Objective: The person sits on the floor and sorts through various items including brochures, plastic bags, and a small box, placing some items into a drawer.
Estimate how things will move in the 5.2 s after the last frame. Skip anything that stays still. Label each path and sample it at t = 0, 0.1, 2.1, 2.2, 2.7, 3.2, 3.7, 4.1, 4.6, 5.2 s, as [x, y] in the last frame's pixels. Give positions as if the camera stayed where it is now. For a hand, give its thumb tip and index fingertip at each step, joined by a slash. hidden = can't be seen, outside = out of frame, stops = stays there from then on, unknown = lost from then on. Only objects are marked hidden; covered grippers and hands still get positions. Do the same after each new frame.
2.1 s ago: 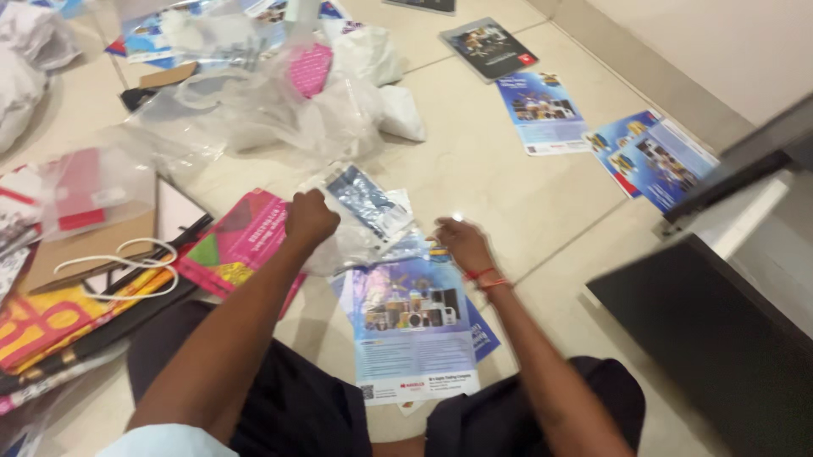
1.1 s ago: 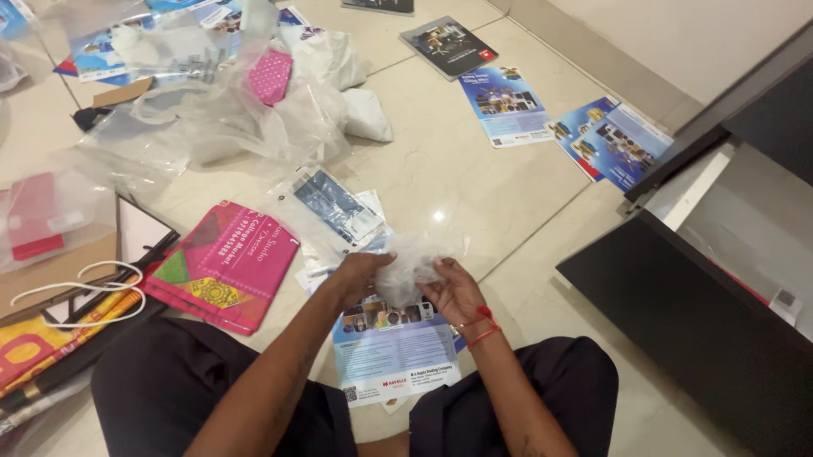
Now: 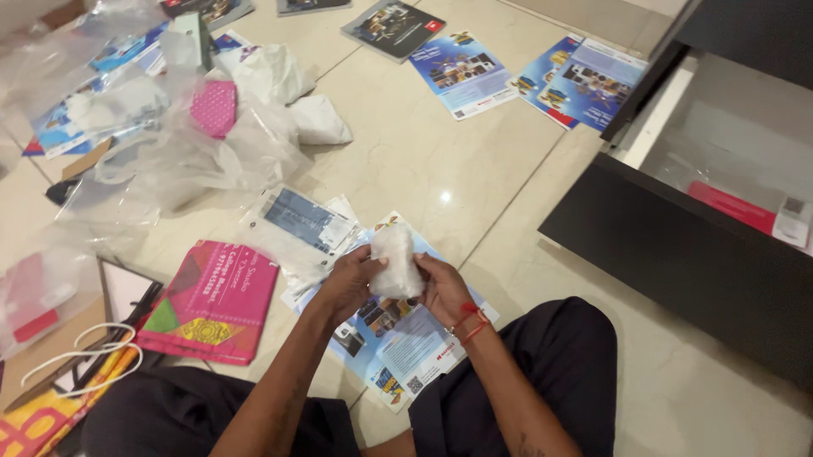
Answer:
clear plastic packet with blue label: [297, 226] [297, 226] [297, 226] [297, 226] [336, 234] [370, 235] [413, 223] [482, 191] [749, 216] [797, 230]
left hand: [385, 260]/[390, 249] [393, 257]/[395, 246] [418, 198]/[412, 169] [363, 224]/[347, 198] [349, 283]/[340, 270] [336, 265]/[313, 259] [369, 248]/[374, 242] [449, 215]/[454, 202] [756, 201]/[739, 173] [739, 134]/[731, 105]
right hand: [423, 252]/[405, 255] [427, 247]/[404, 256] [663, 158]/[680, 129] [588, 168]/[598, 142] [375, 256]/[385, 232] [409, 255]/[411, 250] [446, 256]/[443, 244] [542, 249]/[547, 225] outside outside

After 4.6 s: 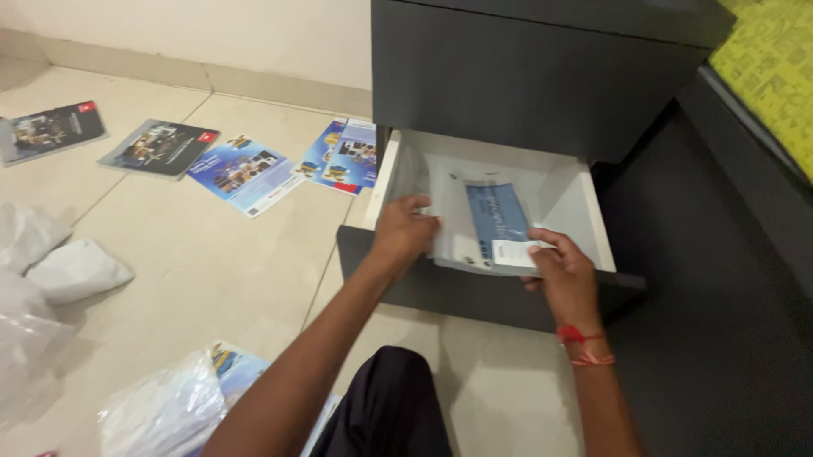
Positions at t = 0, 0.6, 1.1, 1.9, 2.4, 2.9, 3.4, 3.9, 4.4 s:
clear plastic packet with blue label: [483, 218] [520, 214] [520, 214] [520, 214] [520, 214] [520, 214] [520, 214] hidden hidden
small clear zip bag: [163, 409] [163, 409] [163, 409] [195, 407] [243, 307] [400, 202] [463, 203] hidden hidden
left hand: [439, 221]/[429, 203] [416, 178]/[407, 159] [159, 342]/[145, 334] [142, 449]/[144, 452] [191, 350]/[184, 339] [339, 222]/[334, 194] [410, 198]/[413, 189] [245, 246]/[240, 225] [52, 389]/[42, 377]
right hand: [534, 249]/[529, 233] [546, 222]/[564, 197] [268, 310]/[260, 292] [247, 391]/[245, 380] [303, 315]/[298, 292] [468, 232]/[461, 208] [506, 219]/[520, 194] [330, 245]/[329, 217] [183, 411]/[168, 389]

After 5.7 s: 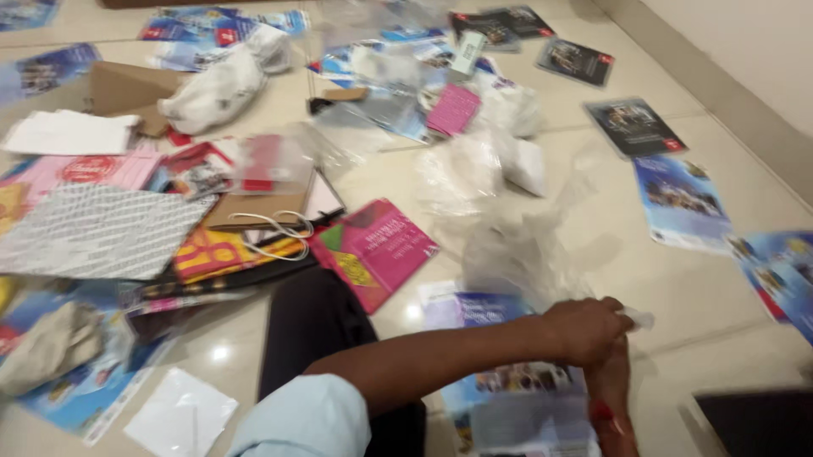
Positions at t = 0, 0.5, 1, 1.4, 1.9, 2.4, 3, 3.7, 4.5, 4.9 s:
translucent white carrier bag with handles: [527, 260] [607, 295] [622, 288] [633, 287] [619, 283] [598, 266] [579, 249] [566, 240] [551, 286] [552, 288]
left hand: [610, 358]/[628, 331] [516, 256]/[521, 236] [553, 332]/[564, 306] [582, 360]/[588, 326] [538, 325]/[560, 303] [530, 291]/[529, 292] [563, 308]/[559, 278] [563, 312]/[560, 277] [546, 310]/[554, 285] [511, 286]/[528, 262]
right hand: [582, 342]/[603, 321] [632, 365]/[629, 368] [636, 353]/[631, 347] [624, 344]/[631, 321] [584, 361]/[604, 319] [581, 322]/[596, 289] [535, 317]/[554, 287] [554, 277]/[614, 244] [553, 322]/[564, 299] [548, 328]/[566, 297]

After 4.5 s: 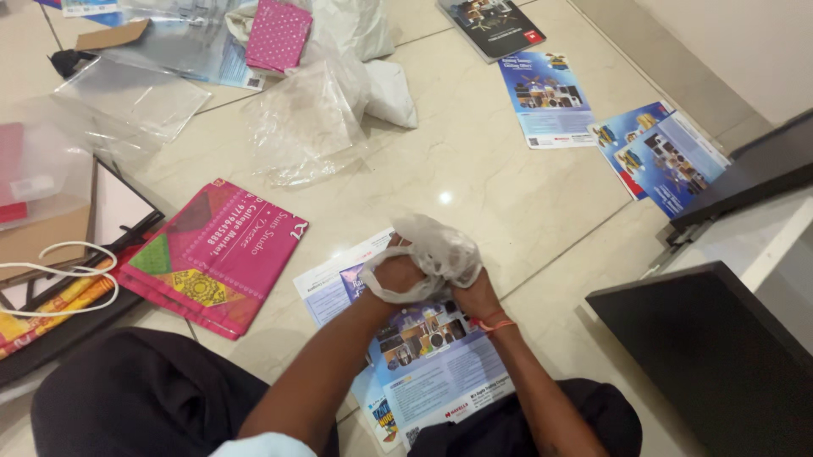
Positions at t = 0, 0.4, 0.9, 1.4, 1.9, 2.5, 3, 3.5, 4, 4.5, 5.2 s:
translucent white carrier bag with handles: [429, 256] [428, 263] [447, 269] [451, 260] [465, 265] [453, 247] [450, 261] [433, 293] [516, 324] [694, 336] outside
left hand: [432, 271]/[435, 240] [389, 264]/[401, 229] [395, 273]/[420, 256] [405, 277]/[416, 262] [442, 289]/[469, 239] [442, 297]/[448, 240] [430, 282]/[422, 234] [390, 280]/[390, 256] [450, 271]/[464, 273] [553, 286]/[558, 267] outside
right hand: [442, 277]/[448, 249] [439, 289]/[449, 249] [432, 307]/[453, 250] [432, 270]/[443, 272] [429, 266]/[434, 271] [442, 256]/[470, 225] [444, 264]/[459, 235] [436, 294]/[457, 279] [507, 333]/[522, 319] [603, 349]/[676, 302] outside

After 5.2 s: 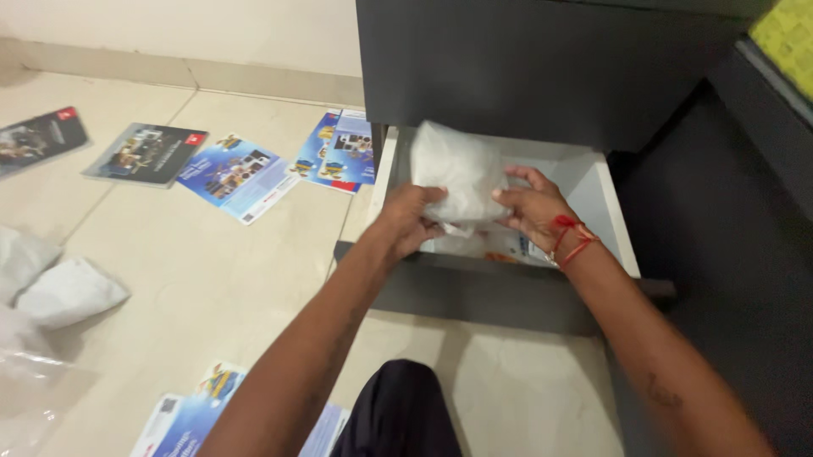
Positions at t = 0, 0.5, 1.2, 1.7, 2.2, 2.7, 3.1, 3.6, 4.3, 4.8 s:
wrinkled clear plastic bag: [32, 394] [32, 394] [32, 394] [32, 394] [32, 394] [71, 376] [159, 387] [181, 360] [243, 410] [226, 396]
left hand: [443, 191]/[447, 185] [447, 187]/[426, 156] [480, 219]/[473, 187] [380, 231]/[377, 196] [116, 381]/[39, 372] [117, 386]/[84, 374] [182, 427]/[169, 396] [155, 423]/[120, 380] outside/[224, 438] [200, 444]/[204, 438]
right hand: [495, 194]/[503, 170] [475, 175]/[498, 153] [446, 211]/[443, 172] [419, 182]/[426, 152] [190, 338]/[180, 304] [167, 394]/[175, 349] [194, 364]/[216, 327] [218, 337]/[220, 324] [288, 394]/[266, 379] [284, 377]/[283, 367]

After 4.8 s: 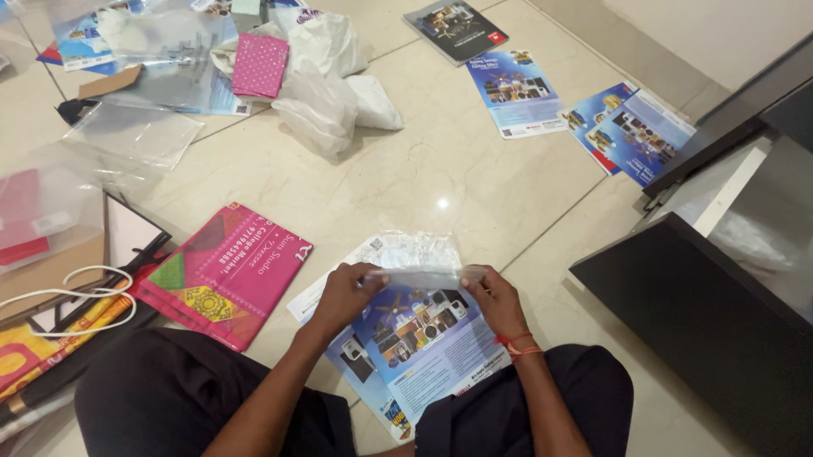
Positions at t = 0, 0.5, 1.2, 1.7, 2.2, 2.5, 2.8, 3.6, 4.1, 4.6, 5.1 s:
wrinkled clear plastic bag: [417, 260] [408, 260] [416, 265] [426, 259] [533, 266] [774, 261] outside outside outside hidden hidden
left hand: [381, 281]/[383, 278] [373, 269]/[365, 285] [375, 271]/[371, 282] [387, 266]/[389, 264] [470, 253]/[459, 263] [674, 232]/[666, 229] [758, 229]/[770, 177] [786, 247]/outside [761, 270]/[750, 269] [789, 273]/[794, 251] [458, 171]/[444, 138]
right hand: [464, 282]/[464, 274] [452, 265]/[462, 256] [453, 276]/[453, 276] [471, 274]/[465, 275] [582, 288]/[570, 286] outside/[793, 290] outside outside [804, 326]/[770, 317] [774, 280]/[770, 257] [507, 192]/[512, 159]

